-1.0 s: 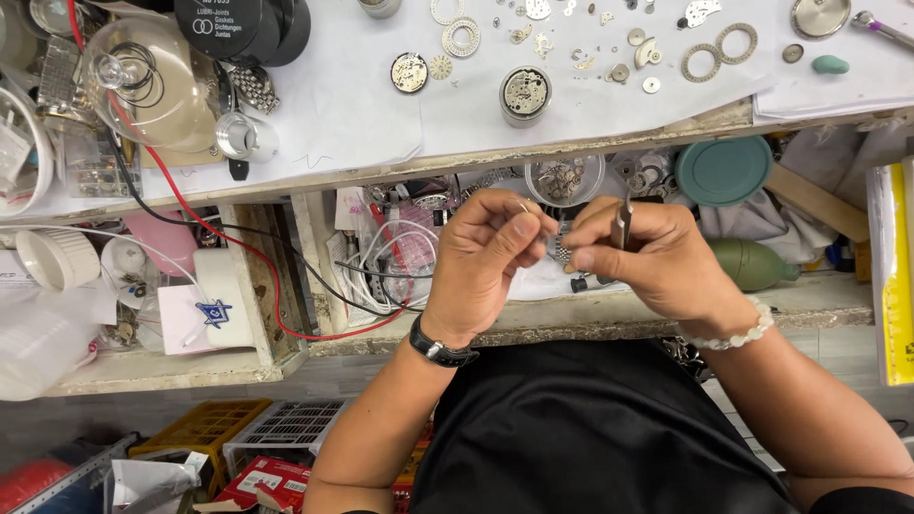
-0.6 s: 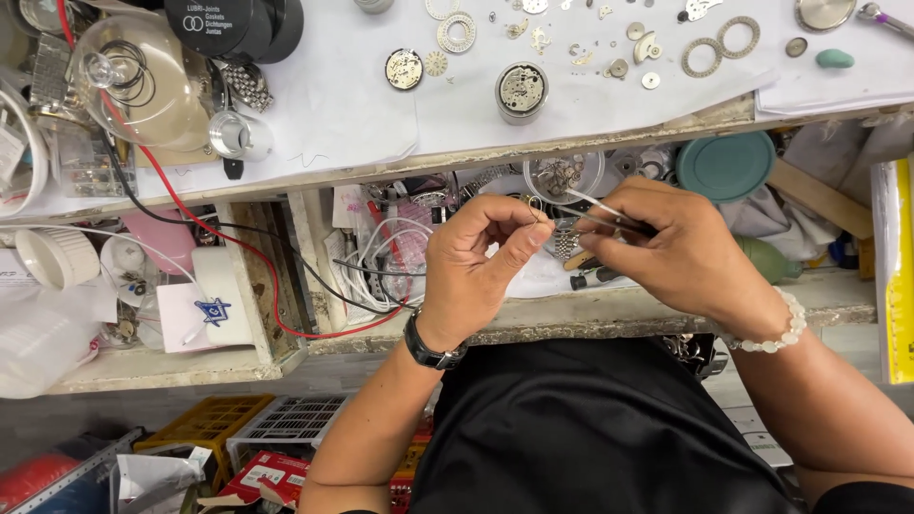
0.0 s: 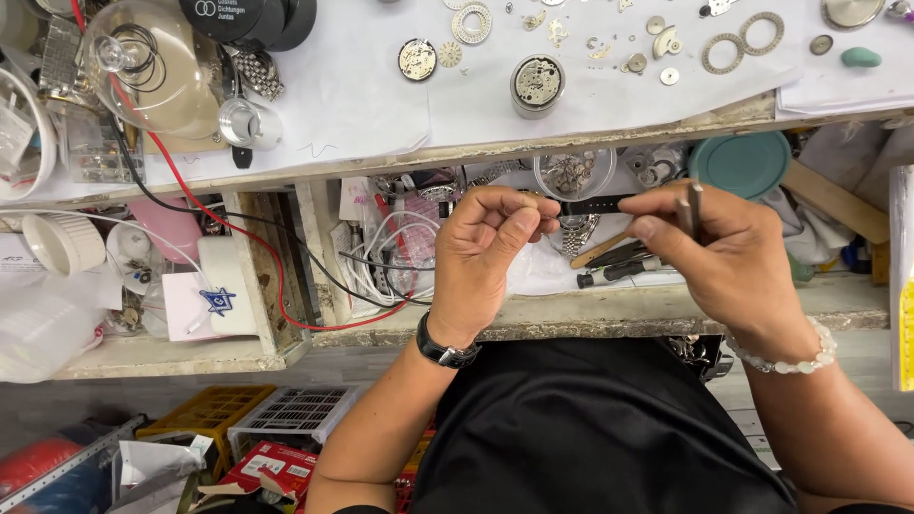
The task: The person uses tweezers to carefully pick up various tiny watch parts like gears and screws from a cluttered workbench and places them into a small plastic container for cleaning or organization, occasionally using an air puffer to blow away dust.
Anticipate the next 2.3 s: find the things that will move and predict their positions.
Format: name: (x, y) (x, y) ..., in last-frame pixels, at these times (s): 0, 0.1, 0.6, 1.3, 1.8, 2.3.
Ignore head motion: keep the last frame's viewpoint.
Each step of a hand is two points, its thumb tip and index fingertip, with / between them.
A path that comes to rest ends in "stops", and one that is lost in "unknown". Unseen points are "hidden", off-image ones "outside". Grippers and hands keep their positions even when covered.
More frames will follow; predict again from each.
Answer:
metal tweezers: (693, 214) (671, 214) (597, 249) (621, 206) (630, 214) (638, 231)
tiny brass watch gear: (534, 208) (539, 211) (547, 207) stops
left hand: (531, 216)/(530, 209) (538, 220)/(536, 212) (552, 218)/(548, 210) (553, 214)/(550, 201) (554, 217)/(551, 206) (559, 222)/(565, 206)
right hand: (633, 224)/(624, 206) (609, 236)/(603, 215) (557, 243)/(581, 214) (562, 219)/(590, 212) (579, 222)/(579, 210) (593, 223)/(591, 212)

